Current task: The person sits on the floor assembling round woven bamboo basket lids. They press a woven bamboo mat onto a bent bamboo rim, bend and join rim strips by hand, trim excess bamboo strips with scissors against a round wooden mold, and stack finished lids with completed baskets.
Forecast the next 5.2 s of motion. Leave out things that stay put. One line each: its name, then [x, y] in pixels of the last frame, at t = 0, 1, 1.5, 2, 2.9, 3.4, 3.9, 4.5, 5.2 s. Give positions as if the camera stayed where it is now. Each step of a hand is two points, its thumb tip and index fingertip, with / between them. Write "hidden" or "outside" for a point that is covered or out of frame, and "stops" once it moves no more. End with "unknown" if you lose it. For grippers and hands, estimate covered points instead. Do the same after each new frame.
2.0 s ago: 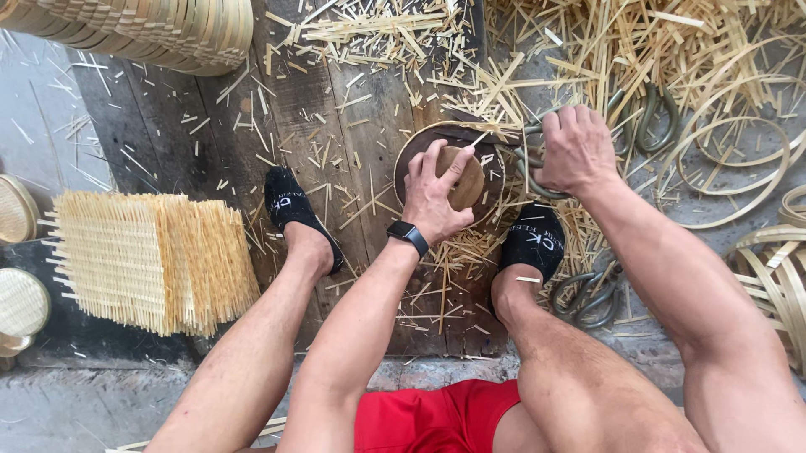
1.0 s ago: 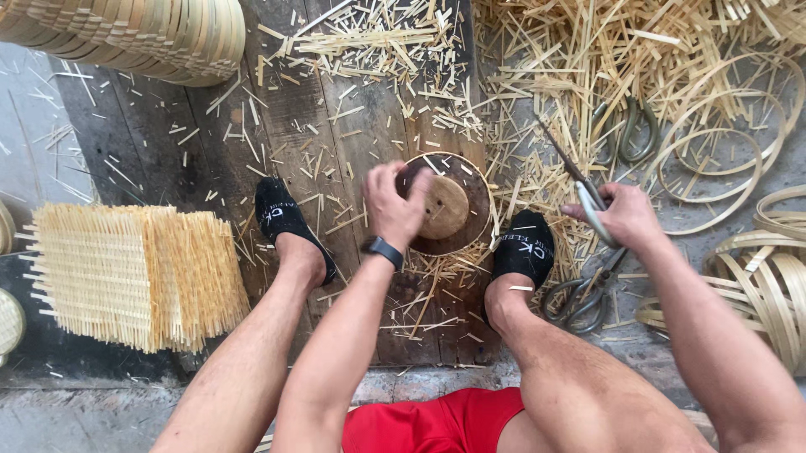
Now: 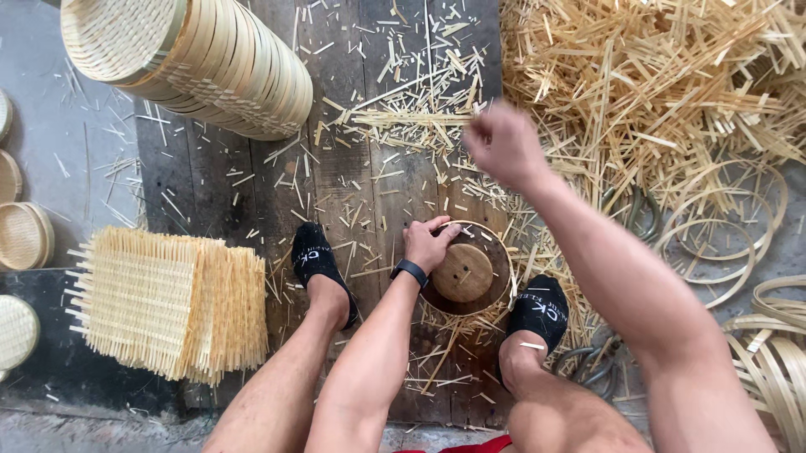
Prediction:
round dark wooden mold with knob: [463, 268] [462, 269] [465, 255] [463, 239] [554, 253] [556, 252] [554, 255] [520, 248] [479, 224]
round woven bamboo lid: hidden [462, 269] [465, 258] [462, 240] [443, 221] [449, 195] [167, 43] [160, 41] hidden
woven bamboo mat: [136, 299] [136, 299] [136, 299] [136, 299] [136, 299] [136, 299] [136, 299] [136, 299] [138, 270]
left hand: [456, 230]/[446, 220] [422, 243]/[414, 239] [420, 254]/[424, 253] [438, 270]/[438, 264] [405, 250]/[414, 245] [414, 235]/[431, 227] [134, 32]/[133, 37] [151, 48]/[163, 44] [197, 301]/[164, 296]
right hand: [470, 135]/[476, 140] [508, 267]/[514, 265] [513, 256]/[510, 258] [506, 256]/[511, 250] [585, 283]/[568, 261] [584, 277]/[567, 255] [579, 274]/[561, 251] [544, 253]/[528, 242] [518, 236]/[505, 237]

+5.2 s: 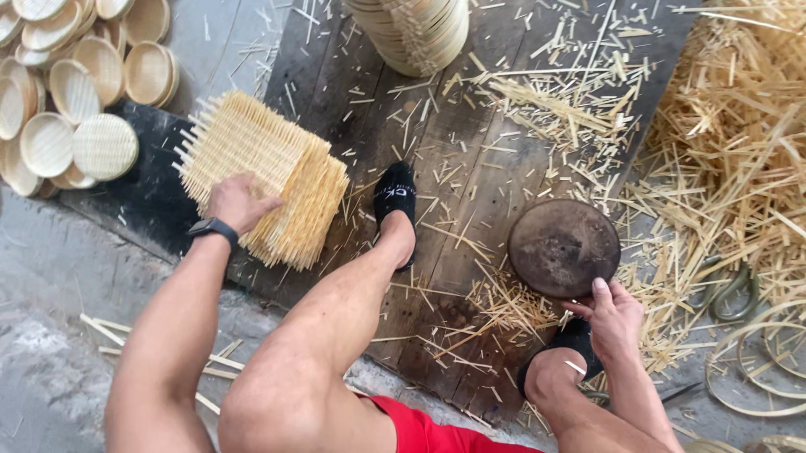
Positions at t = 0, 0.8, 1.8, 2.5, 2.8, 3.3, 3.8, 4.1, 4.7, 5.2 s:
woven bamboo mat: [246, 154] [548, 241] [519, 248] [552, 246] stops
thin bamboo rim ring: hidden hidden hidden [777, 374] outside [616, 212] [576, 288] [558, 244] [538, 248] [536, 247]
left hand: [278, 203]/[253, 187] [505, 301]/[525, 285] [460, 245]/[454, 230] [719, 379]/[779, 364] [665, 238]/[645, 317] [493, 172]/[531, 185] [556, 204]/[549, 215] [509, 184]/[515, 187] [491, 226]/[484, 218] [487, 221]/[483, 221]
right hand: [599, 277]/[583, 272] [590, 269]/[588, 264] [582, 288]/[594, 284] outside [688, 370]/[699, 352] [771, 236]/[720, 222] [661, 253]/[649, 289] [638, 258]/[635, 247] [595, 258]/[602, 253] [590, 261]/[599, 257]

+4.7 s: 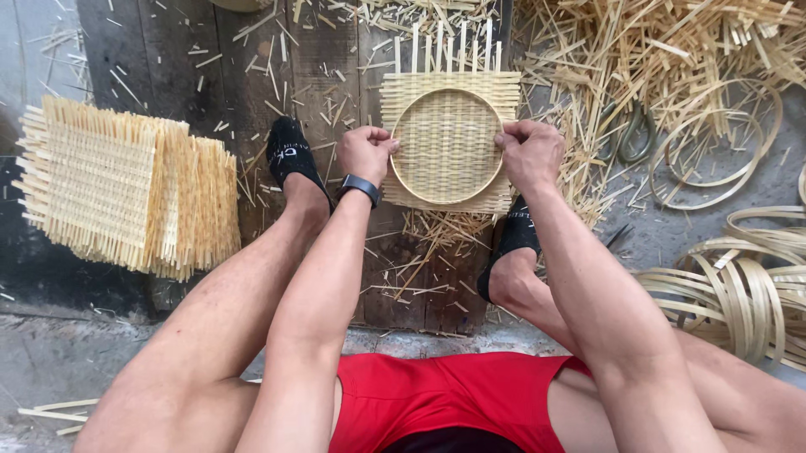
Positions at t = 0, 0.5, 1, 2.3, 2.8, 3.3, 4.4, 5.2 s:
large scissors with dark green handles: [632, 126] [632, 126] [632, 126] [632, 126] [632, 126] [618, 138] [643, 100] [565, 161]
woven bamboo mat: [448, 136] [448, 136] [448, 136] [451, 158] [485, 118] [463, 139] [457, 139] [474, 145]
thin bamboo rim ring: [447, 146] [446, 146] [448, 150] [449, 170] [472, 126] hidden hidden hidden
left hand: [397, 141]/[387, 136] [394, 139]/[390, 140] [398, 142]/[394, 142] [447, 106]/[445, 111] [455, 143]/[449, 113] [470, 182]/[451, 126] [479, 173]/[440, 121] [482, 195]/[467, 123]
right hand: [501, 135]/[506, 128] [498, 140]/[505, 133] [500, 142]/[504, 137] [459, 111]/[462, 124] [679, 155]/[680, 157] [593, 160]/[612, 148] [633, 123]/[637, 137] [560, 183]/[597, 162]

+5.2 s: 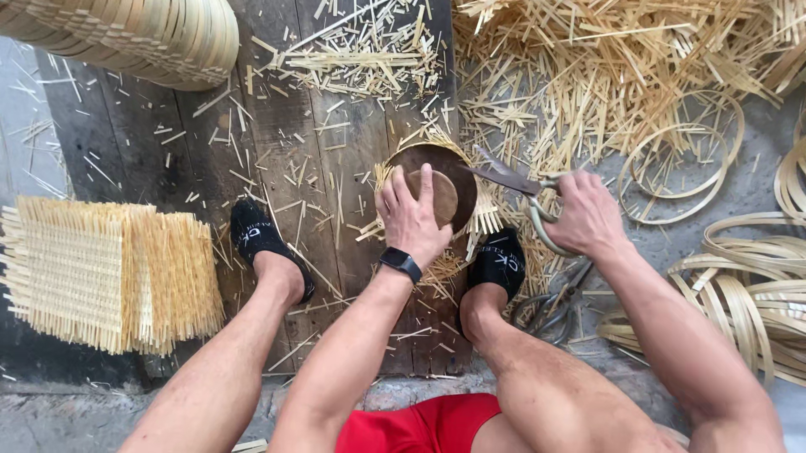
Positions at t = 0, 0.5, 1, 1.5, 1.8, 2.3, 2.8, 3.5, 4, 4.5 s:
round dark wooden mold with knob: [433, 189] [432, 191] [440, 194] [434, 196] [432, 192] [427, 195] [423, 195] [420, 196] [422, 202] [422, 204]
large scissors with dark green handles: [529, 189] [503, 177] [502, 171] [508, 174] [497, 171] [496, 170] [509, 170] [488, 171] [488, 173] [496, 176]
left hand: [452, 229]/[426, 165] [456, 220]/[432, 169] [447, 233]/[448, 177] [441, 237]/[452, 189] [454, 210]/[416, 168] [449, 215]/[423, 167] [445, 220]/[416, 164] [450, 209]/[390, 165] [441, 228]/[416, 160] [453, 227]/[425, 169]
right hand: [526, 210]/[562, 185] [506, 197]/[540, 174] [523, 180]/[540, 170] [521, 176]/[541, 175] [512, 189]/[539, 166] [517, 175]/[532, 168] [514, 178]/[544, 174] [500, 188]/[527, 167] [507, 178]/[526, 171] [510, 178]/[533, 175]

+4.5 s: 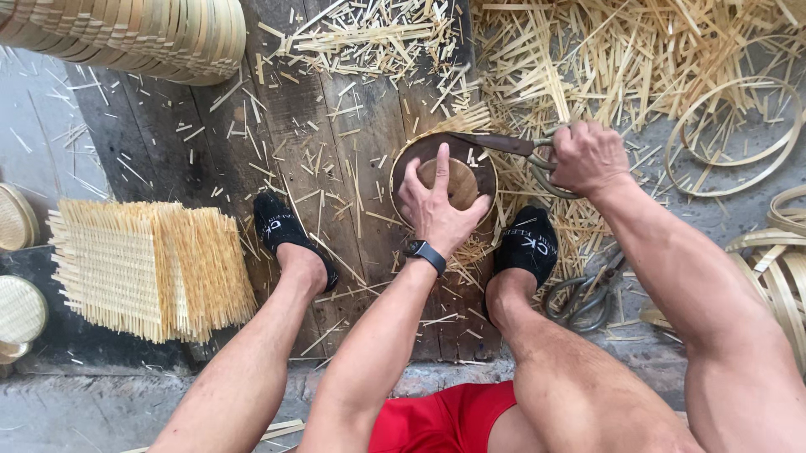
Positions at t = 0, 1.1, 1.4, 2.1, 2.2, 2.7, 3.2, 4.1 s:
round dark wooden mold with knob: [445, 184] [454, 184] [450, 187] [455, 201] [453, 201] [456, 207] [452, 201] [465, 191]
large scissors with dark green handles: [526, 148] [520, 155] [541, 133] [599, 110] [596, 102] stops
woven bamboo mat: [445, 180] [453, 184] [448, 187] [455, 201] [453, 201] [456, 207] [452, 201] [450, 177]
left hand: [479, 206]/[446, 146] [472, 226]/[485, 172] [458, 233]/[483, 184] [445, 157]/[418, 135] [434, 146]/[426, 144] [436, 148]/[423, 141] [407, 197]/[400, 192] [425, 197]/[425, 174]
right hand: [542, 150]/[568, 144] [539, 163]/[561, 136] [555, 152]/[594, 141] [575, 152]/[603, 132] [522, 179]/[527, 171] [493, 190]/[498, 186] [497, 197]/[501, 198] [444, 227]/[478, 166]

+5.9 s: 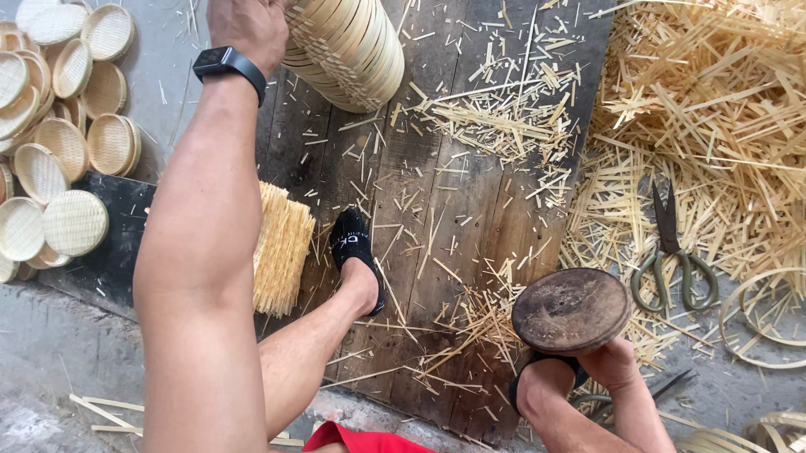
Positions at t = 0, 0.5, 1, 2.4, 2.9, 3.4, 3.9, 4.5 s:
round dark wooden mold with knob: [572, 310] [536, 261] [543, 259] [512, 234] [512, 234] [512, 234] [512, 234] hidden
woven bamboo mat: hidden [171, 205] [206, 210] [235, 210] [204, 207] [240, 215] [210, 185] [515, 250]
right hand: [607, 326]/[574, 303] [564, 281]/[547, 258] [586, 286]/[567, 282] [548, 286]/[535, 283] [546, 285]/[533, 282] [550, 287]/[538, 282] [552, 286]/[542, 282] [553, 263]/[560, 256]

